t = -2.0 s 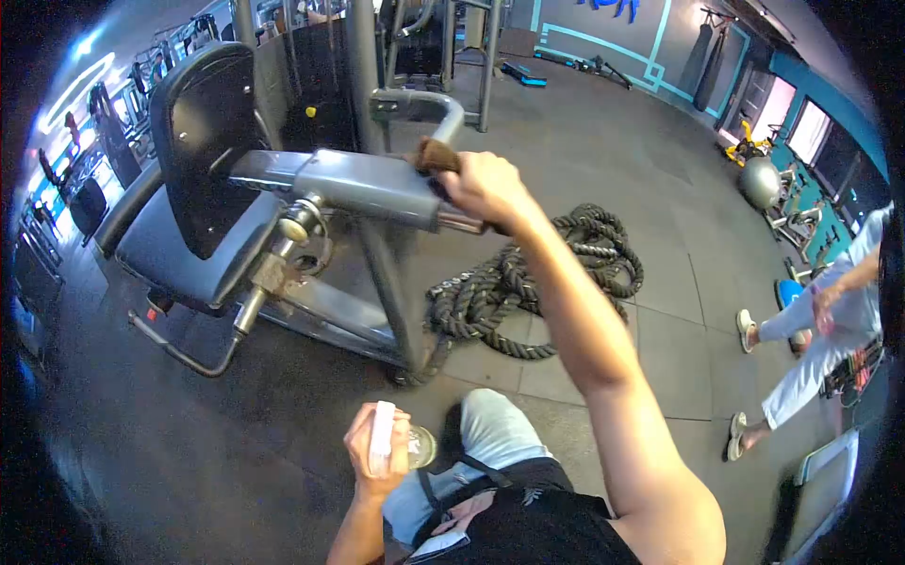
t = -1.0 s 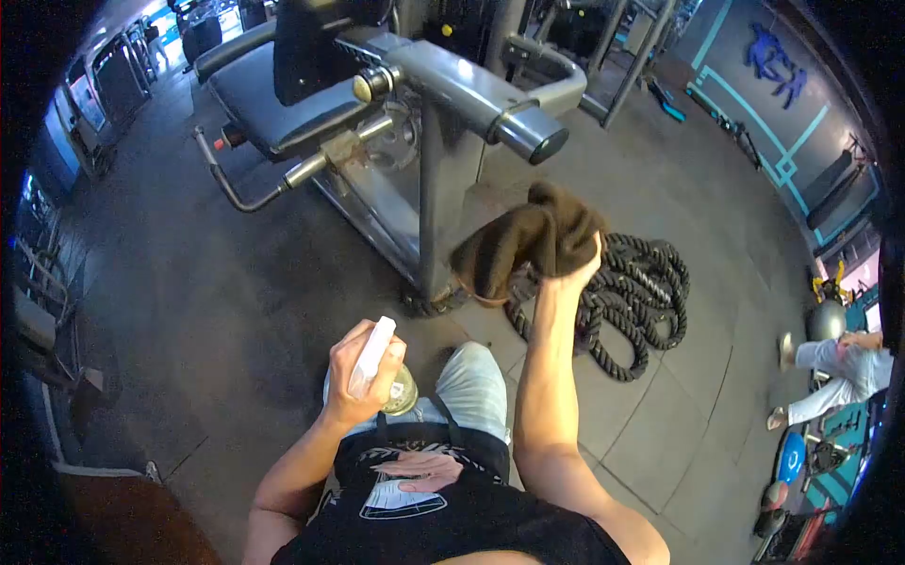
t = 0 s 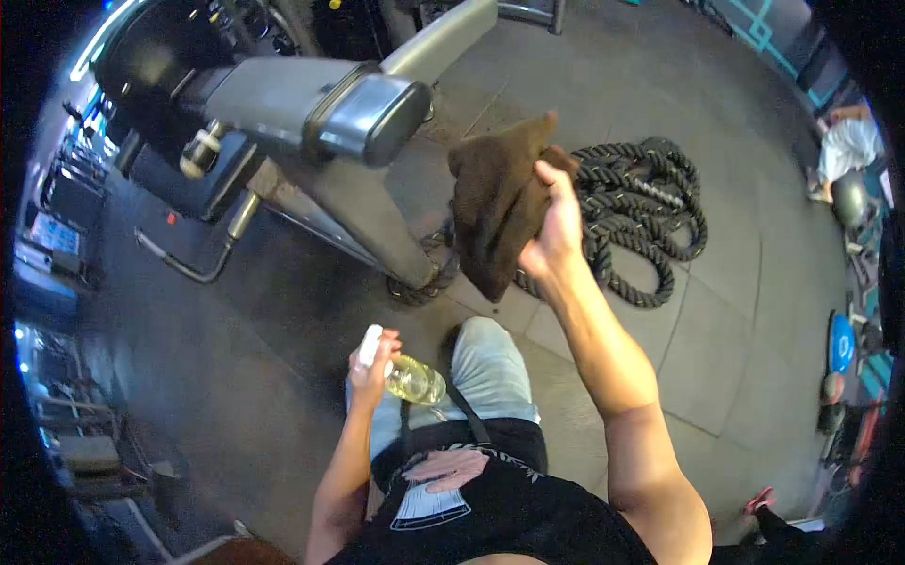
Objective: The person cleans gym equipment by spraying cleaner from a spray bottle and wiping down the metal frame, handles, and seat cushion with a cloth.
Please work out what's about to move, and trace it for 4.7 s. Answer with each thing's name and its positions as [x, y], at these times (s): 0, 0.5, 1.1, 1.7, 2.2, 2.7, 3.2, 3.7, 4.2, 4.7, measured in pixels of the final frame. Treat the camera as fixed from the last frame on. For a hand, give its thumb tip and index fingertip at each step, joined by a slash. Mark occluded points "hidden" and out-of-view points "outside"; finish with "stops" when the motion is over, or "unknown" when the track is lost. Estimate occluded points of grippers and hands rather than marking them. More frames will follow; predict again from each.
spray bottle: [403, 373] [518, 386] [272, 500] [102, 209] [155, 161] [210, 196] [56, 291] [69, 279] [83, 308] [85, 200]
brown cleaning cloth: [502, 198] [517, 325] [391, 488] [466, 40] [246, 51] [705, 196] [291, 92] [226, 85] [228, 83] [159, 89]
left hand: [388, 344]/[398, 342] [484, 348]/[476, 316] [372, 465]/[360, 454] [117, 158]/[123, 169] [162, 147]/[164, 157] [213, 190]/[216, 199] [69, 276]/[72, 280] [76, 268]/[79, 272] [87, 303]/[91, 305] [99, 194]/[104, 192]
right hand: [541, 163]/[500, 154] [627, 336]/[605, 286] [413, 447]/[397, 446] unknown

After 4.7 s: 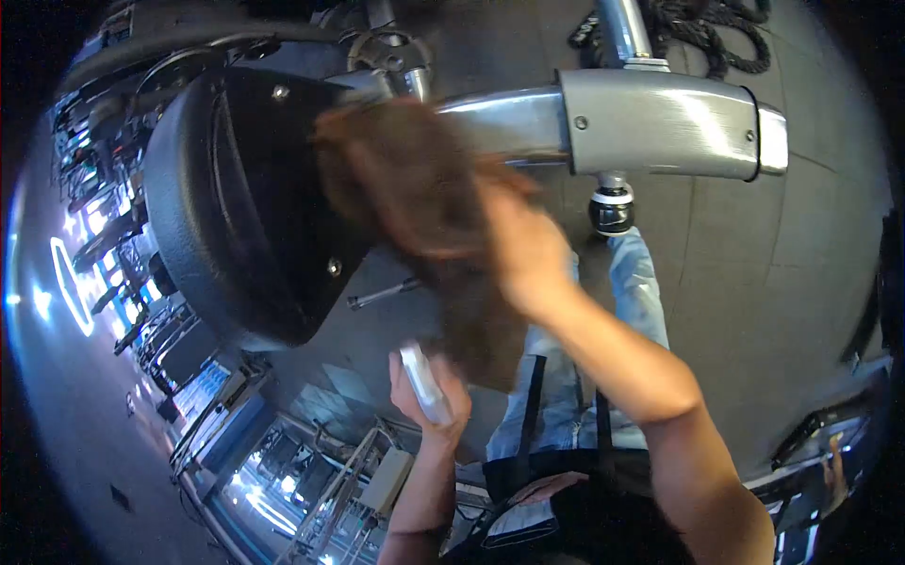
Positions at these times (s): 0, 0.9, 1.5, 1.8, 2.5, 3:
spray bottle: [427, 383] [450, 404] [443, 444] [444, 416] [462, 411] [447, 439]
brown cleaning cloth: [421, 219] [275, 143] [329, 237] [272, 151] [321, 108] [315, 137]
left hand: [440, 358]/[428, 348] [460, 393]/[435, 381] [448, 422]/[425, 415] [458, 400]/[455, 394] [458, 405]/[432, 390] [450, 413]/[430, 400]
right hand: [476, 213]/[466, 174] [246, 160]/[291, 85] [301, 373]/[309, 229] [230, 279]/[234, 110] [236, 80]/[278, 75] [247, 237]/[281, 155]

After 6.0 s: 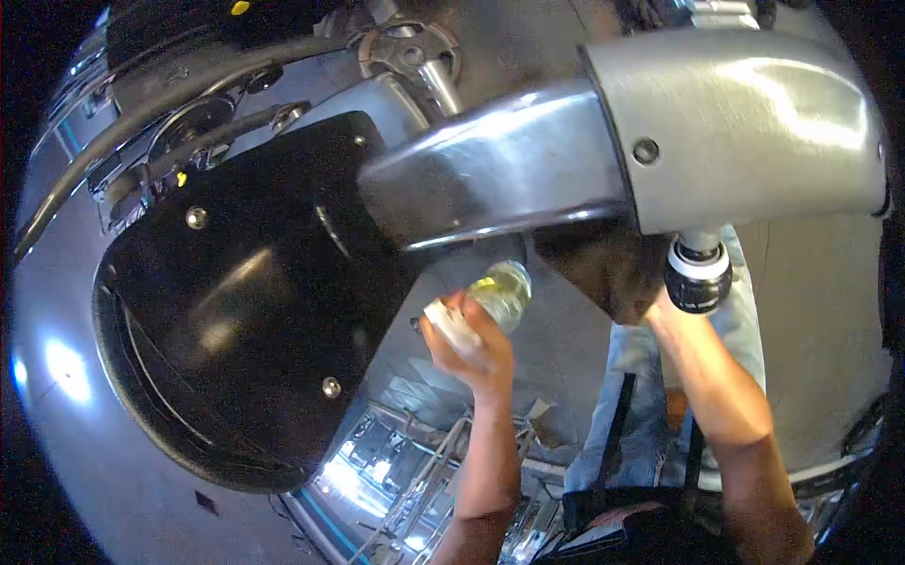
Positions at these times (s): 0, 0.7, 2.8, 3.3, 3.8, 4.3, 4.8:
spray bottle: [484, 308] [530, 398] [507, 455] [505, 455] [533, 461] [561, 454] [564, 452]
brown cleaning cloth: [608, 268] [376, 133] [688, 366] [643, 17] [827, 71] hidden [599, 12]
left hand: [467, 303]/[462, 304] [524, 394]/[521, 392] [498, 447]/[497, 442] [499, 443]/[500, 438] [523, 450]/[523, 442] [555, 443]/[551, 434] [560, 443]/[560, 436]
right hand: [640, 247]/[658, 234] [329, 158]/[347, 118] [719, 380]/[698, 368] [487, 92]/[501, 46] unknown

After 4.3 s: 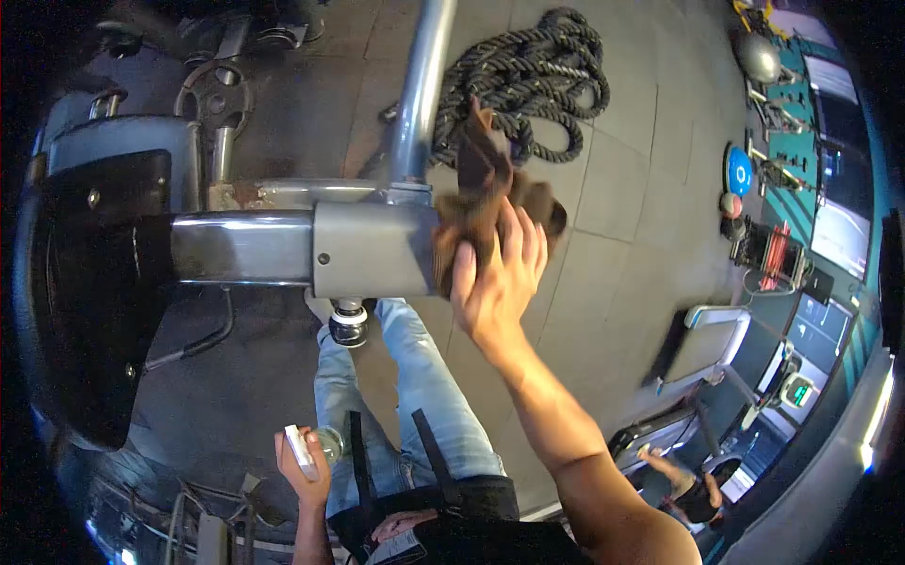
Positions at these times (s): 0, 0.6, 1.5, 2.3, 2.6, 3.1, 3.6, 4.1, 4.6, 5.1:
spray bottle: [317, 448] [318, 447] [321, 453] [353, 454] [374, 447] [393, 440] [361, 430] [311, 328] [309, 335] [321, 325]
brown cleaning cloth: [488, 198] [390, 188] [420, 213] [412, 157] [539, 102] [392, 150] [300, 297] [281, 194] [526, 283] [466, 121]
left hand: [310, 438]/[305, 435] [313, 439]/[311, 436] [319, 445]/[316, 441] [357, 446]/[352, 443] [381, 439]/[374, 436] [399, 429]/[392, 427] [365, 425]/[363, 422] [315, 321]/[313, 319] [304, 332]/[300, 323] [312, 314]/[310, 310]
right hand: [454, 246]/[476, 218] [410, 174]/[416, 170] [433, 247]/[429, 199] [379, 143]/[407, 103] [528, 78]/[543, 91] [371, 113]/[375, 100] [336, 247]/[306, 249] [389, 183]/[365, 173] [465, 261]/[453, 204] [517, 56]/[553, 5]

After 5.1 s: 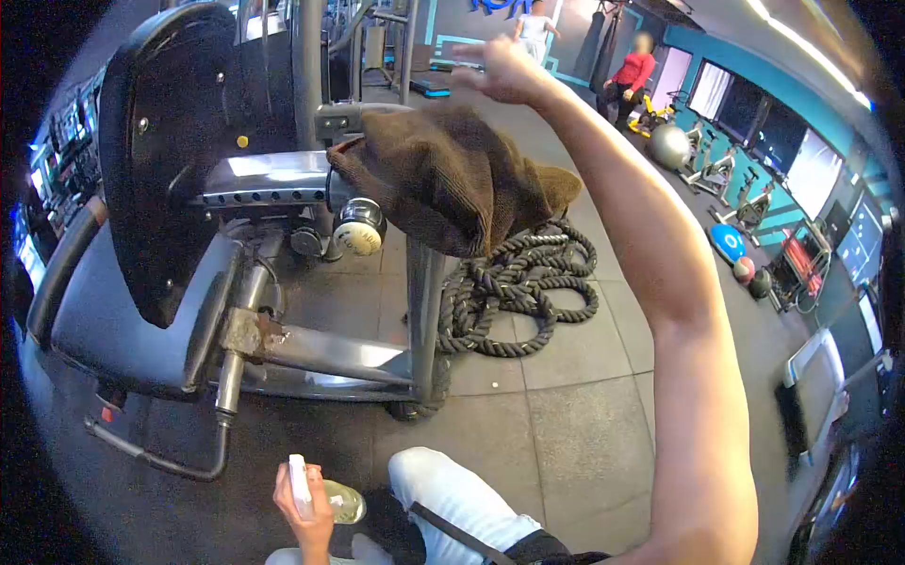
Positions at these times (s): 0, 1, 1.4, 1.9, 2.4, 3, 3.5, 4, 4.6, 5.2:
spray bottle: [328, 497] [334, 510] [338, 515] [376, 479] [450, 327] [399, 378] [407, 333] [346, 478] [323, 519] [334, 494]
brown cleaning cloth: [452, 177] [538, 180] [490, 216] [512, 214] [529, 241] [489, 221] [486, 264] [451, 243] [374, 277] [375, 253]
left hand: [313, 473]/[314, 476] [321, 493]/[321, 496] [335, 509]/[333, 509] [389, 472]/[382, 468] [457, 277]/[460, 255] [408, 352]/[405, 337] [426, 285]/[415, 300] [339, 460]/[340, 461] [332, 499]/[332, 498] [360, 493]/[339, 482]
right hand: [453, 78]/[457, 51] [551, 194]/[552, 186] [539, 199]/[509, 177] [552, 175]/[529, 155] [526, 209]/[514, 179] [469, 177]/[467, 137] [480, 262]/[474, 190] [402, 254]/[422, 237] [390, 301]/[379, 267] [393, 266]/[385, 226]

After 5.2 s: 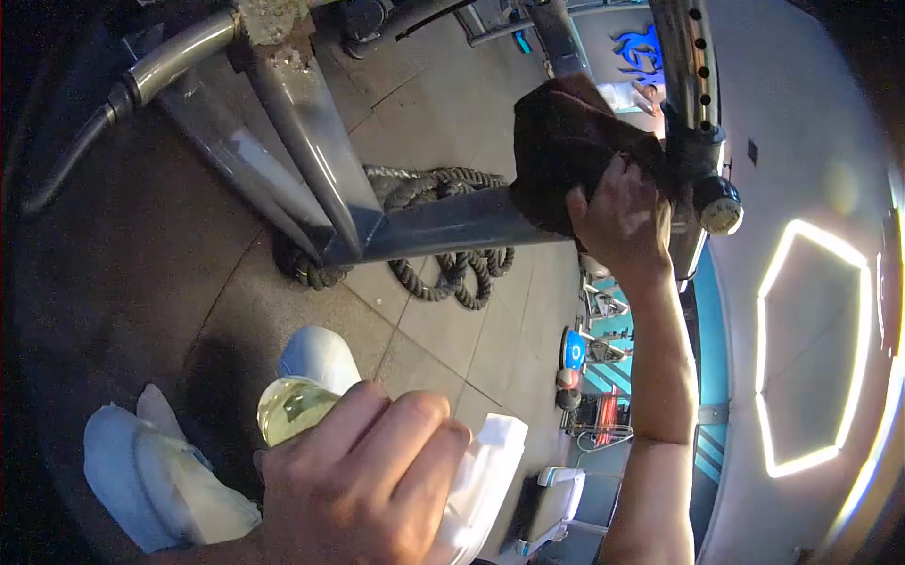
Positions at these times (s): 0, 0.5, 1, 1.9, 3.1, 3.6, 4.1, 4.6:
spray bottle: [368, 452] [364, 460] [390, 516] [327, 432] [329, 557] [301, 473] [197, 346] [239, 45]
brown cleaning cloth: [573, 153] [580, 153] [597, 161] [505, 224] [536, 234] [514, 239] hidden hidden
left hand: [459, 467]/[449, 448] [424, 465]/[402, 449] [418, 490]/[379, 474] [351, 398]/[317, 393] [312, 541]/[297, 527] [297, 436]/[280, 416] [177, 249]/[186, 260] [327, 14]/[304, 32]
right hand: [576, 183]/[617, 159] [580, 198]/[628, 157] [604, 186]/[632, 160] [481, 219]/[517, 204] [505, 182]/[511, 176] [480, 215]/[473, 208] [549, 110]/[545, 108] outside

